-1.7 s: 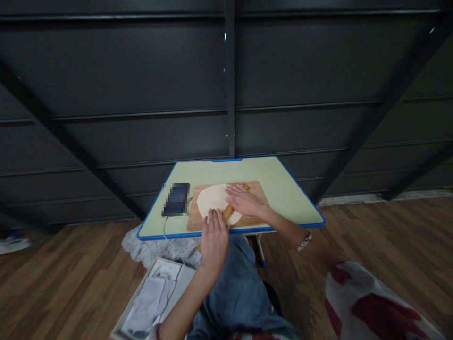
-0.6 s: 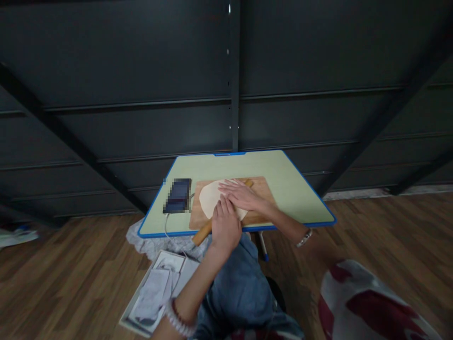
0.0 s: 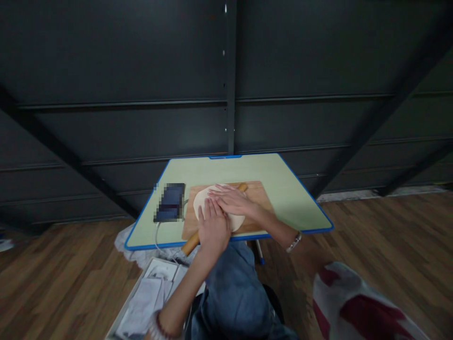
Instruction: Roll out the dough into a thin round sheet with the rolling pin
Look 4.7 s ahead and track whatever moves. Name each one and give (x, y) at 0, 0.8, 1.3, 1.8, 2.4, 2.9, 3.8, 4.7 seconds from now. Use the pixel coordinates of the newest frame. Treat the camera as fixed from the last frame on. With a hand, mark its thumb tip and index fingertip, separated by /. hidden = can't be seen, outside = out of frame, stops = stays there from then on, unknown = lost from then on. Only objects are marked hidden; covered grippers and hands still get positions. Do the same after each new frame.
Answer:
wooden rolling pin: (219, 214) (210, 198) (212, 208) (223, 221) (227, 218) (229, 221) (229, 226) (233, 211)
left hand: (224, 214)/(216, 199) (203, 189)/(198, 181) (220, 203)/(214, 187) (243, 233)/(235, 212) (228, 230)/(227, 211) (214, 229)/(220, 217) (220, 236)/(225, 218) (235, 206)/(238, 192)
right hand: (216, 199)/(208, 194) (197, 177)/(197, 176) (204, 192)/(204, 185) (230, 211)/(221, 200) (250, 214)/(238, 208) (257, 224)/(244, 217) (263, 241)/(253, 228) (249, 231)/(255, 214)

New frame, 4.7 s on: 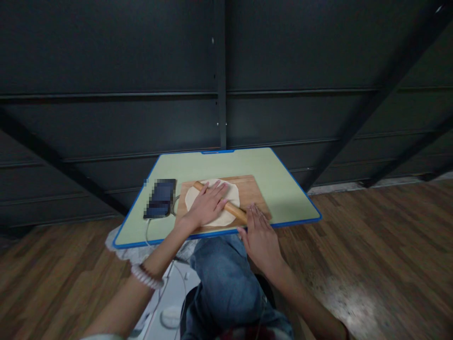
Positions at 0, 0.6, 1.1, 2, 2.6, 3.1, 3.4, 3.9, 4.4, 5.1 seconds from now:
wooden rolling pin: (224, 205) (224, 197) (225, 194) (219, 209) (213, 213) (223, 204) (227, 196) (231, 188) (232, 182) (230, 196)
left hand: (226, 200)/(229, 187) (229, 191)/(230, 183) (229, 182)/(225, 172) (214, 206)/(220, 200) (206, 217)/(212, 207) (228, 204)/(233, 190) (237, 190)/(238, 180) (244, 173)/(241, 173) (239, 160)/(234, 162) (234, 192)/(229, 178)
right hand: (240, 224)/(246, 207) (246, 192)/(250, 183) (243, 184)/(247, 176) (245, 234)/(236, 220) (239, 245)/(231, 225) (230, 222)/(241, 202) (238, 207)/(248, 190) (245, 184)/(248, 176) (245, 173)/(246, 171) (246, 204)/(241, 192)

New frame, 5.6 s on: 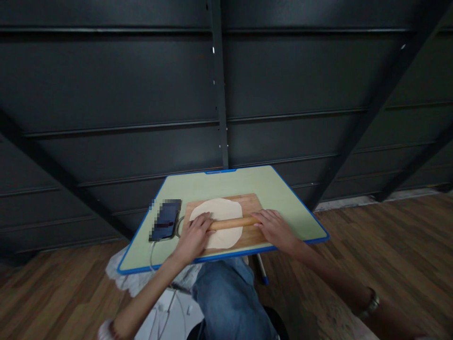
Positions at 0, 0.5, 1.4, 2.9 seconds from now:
wooden rolling pin: (229, 223) (216, 194) (219, 197) (219, 192)
left hand: (212, 231)/(215, 220) (200, 198)/(202, 195) unknown
right hand: (258, 224)/(252, 217) (235, 195)/(232, 190) (239, 196)/(237, 190) (242, 242)/(237, 215)

